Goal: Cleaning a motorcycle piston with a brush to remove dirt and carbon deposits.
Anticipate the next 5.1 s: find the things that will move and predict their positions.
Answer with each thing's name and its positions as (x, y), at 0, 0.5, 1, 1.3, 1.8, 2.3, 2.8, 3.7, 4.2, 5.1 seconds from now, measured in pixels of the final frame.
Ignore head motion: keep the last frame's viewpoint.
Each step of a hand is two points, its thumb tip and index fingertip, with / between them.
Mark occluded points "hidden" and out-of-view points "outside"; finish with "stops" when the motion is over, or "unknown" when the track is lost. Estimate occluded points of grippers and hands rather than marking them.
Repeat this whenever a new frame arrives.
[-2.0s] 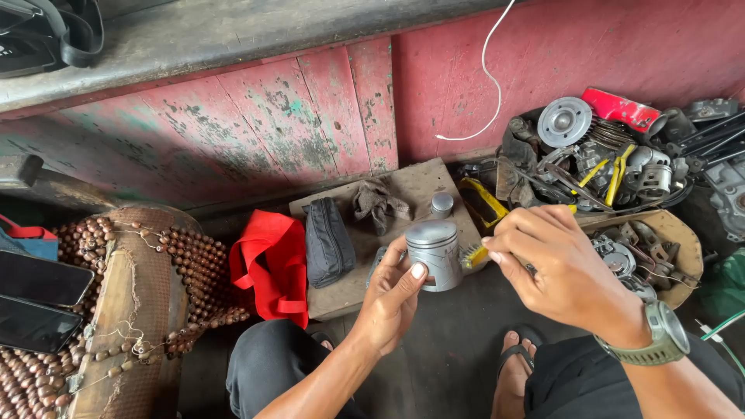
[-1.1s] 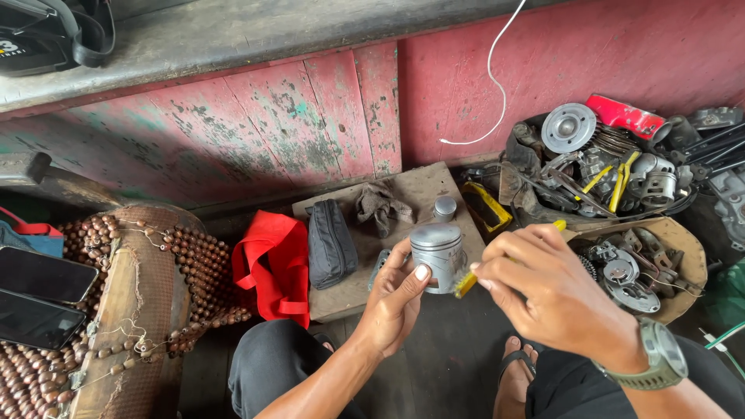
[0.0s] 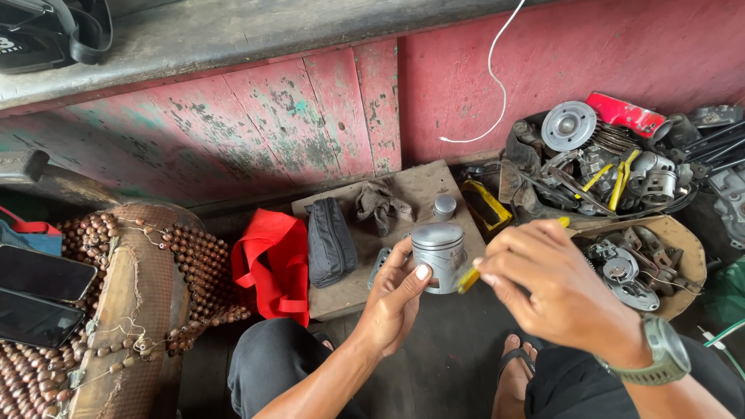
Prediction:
large silver motorcycle piston: (439, 257) (439, 257) (439, 256) (442, 258) (441, 258) (443, 260) (444, 259) (451, 279) (448, 265) (451, 272)
yellow-handled wire brush: (469, 279) (482, 259) (468, 277) (476, 267) (467, 279) (485, 253) (472, 274) (485, 277) (473, 270) (480, 266)
left hand: (426, 270)/(430, 237) (424, 271)/(428, 236) (427, 269)/(431, 236) (428, 271)/(431, 237) (428, 271)/(433, 238) (427, 272)/(433, 238) (430, 271)/(435, 238) (439, 287)/(443, 259) (435, 270)/(446, 247) (438, 275)/(449, 254)
right hand: (486, 273)/(483, 276) (502, 253)/(499, 259) (484, 270)/(483, 275) (492, 260)/(493, 267) (484, 272)/(482, 276) (503, 249)/(501, 252) (488, 269)/(486, 274) (505, 272)/(497, 273) (492, 267)/(482, 265) (498, 263)/(488, 256)

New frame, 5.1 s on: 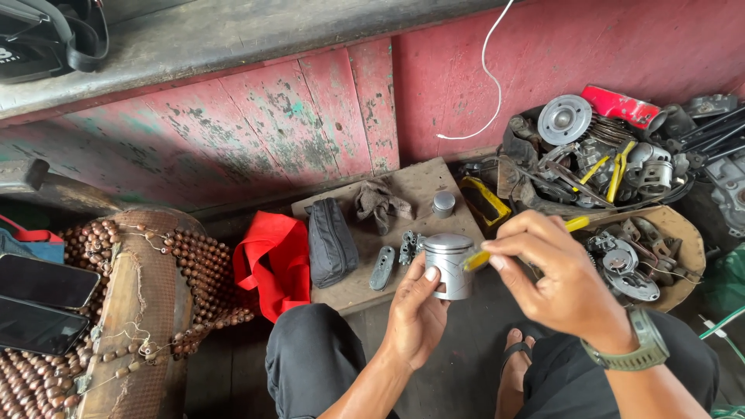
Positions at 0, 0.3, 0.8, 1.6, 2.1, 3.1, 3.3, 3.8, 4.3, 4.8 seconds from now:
right hand: (495, 256)/(484, 249) (493, 259)/(482, 252) (490, 262)/(486, 256) (499, 264)/(489, 259) (497, 271)/(494, 265) (499, 261)/(488, 255) (498, 267)/(484, 258) (502, 259)/(494, 260) (499, 262)/(493, 265) (503, 257)/(497, 262)

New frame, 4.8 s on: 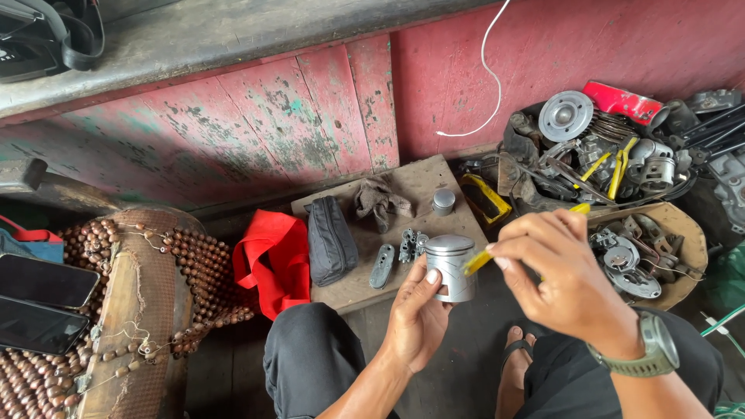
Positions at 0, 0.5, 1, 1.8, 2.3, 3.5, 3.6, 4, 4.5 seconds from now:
right hand: (501, 256)/(496, 261) (504, 254)/(497, 257) (495, 262)/(490, 268) (513, 246)/(502, 252) (503, 262)/(496, 267) (516, 249)/(506, 254) (514, 252)/(504, 256) (506, 258)/(498, 261) (508, 258)/(500, 261)

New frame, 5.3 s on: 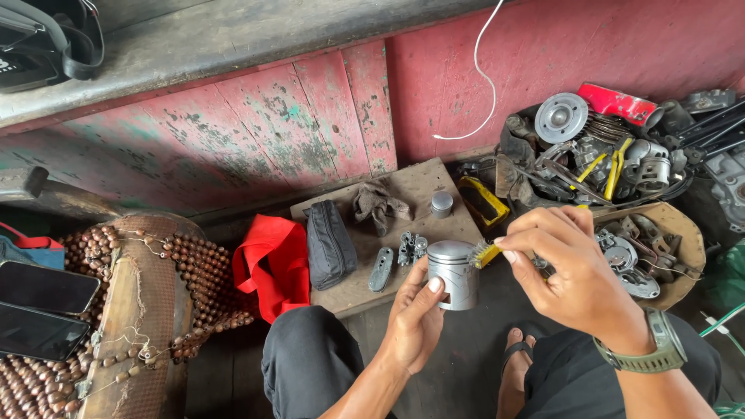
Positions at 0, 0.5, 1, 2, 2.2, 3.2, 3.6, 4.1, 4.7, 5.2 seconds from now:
yellow-handled wire brush: (488, 254) (472, 269) (477, 265) (477, 269) (483, 261) (486, 260) (474, 268) (488, 258) (479, 265) (484, 261)
right hand: (512, 250)/(501, 252) (498, 264)/(489, 266) (504, 260)/(494, 261) (502, 261)/(494, 265) (507, 257)/(498, 258) (510, 257)/(500, 257) (498, 263)/(490, 265) (512, 254)/(503, 256) (502, 258)/(496, 262) (506, 257)/(499, 256)

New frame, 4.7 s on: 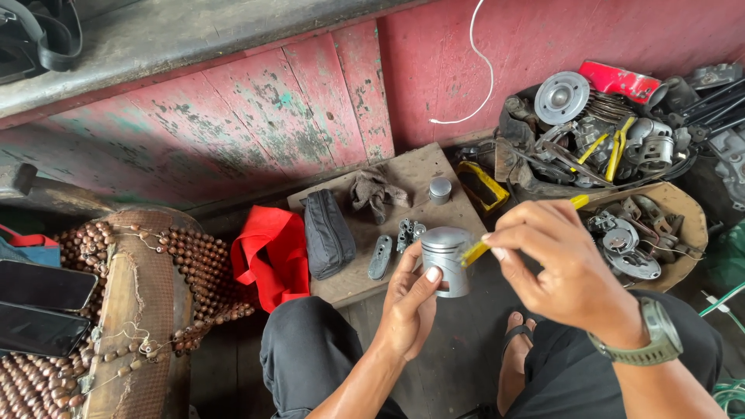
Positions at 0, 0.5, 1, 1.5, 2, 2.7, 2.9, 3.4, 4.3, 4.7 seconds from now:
right hand: (499, 245)/(492, 250) (503, 244)/(495, 243) (492, 255)/(484, 256) (509, 240)/(497, 241) (490, 256)/(482, 257) (491, 258)/(482, 255) (508, 241)/(498, 238) (495, 251)/(487, 251) stops

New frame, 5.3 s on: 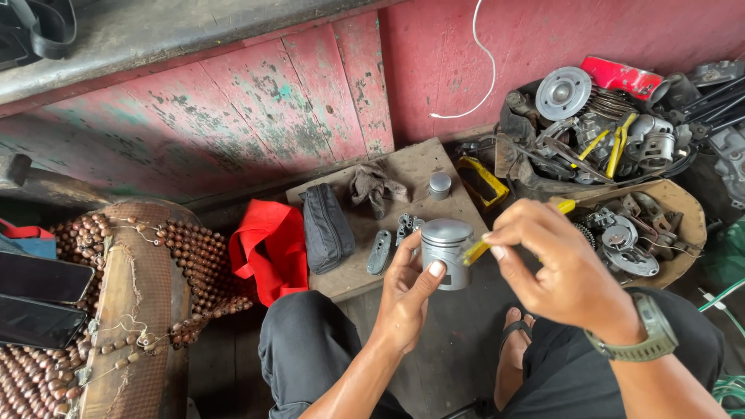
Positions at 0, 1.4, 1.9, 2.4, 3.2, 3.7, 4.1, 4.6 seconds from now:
right hand: (497, 248)/(493, 246) (498, 256)/(489, 253) (512, 243)/(504, 239) (499, 253)/(492, 250) (504, 244)/(498, 241) (499, 248)/(492, 245) (497, 250)/(489, 252) (506, 240)/(497, 240)

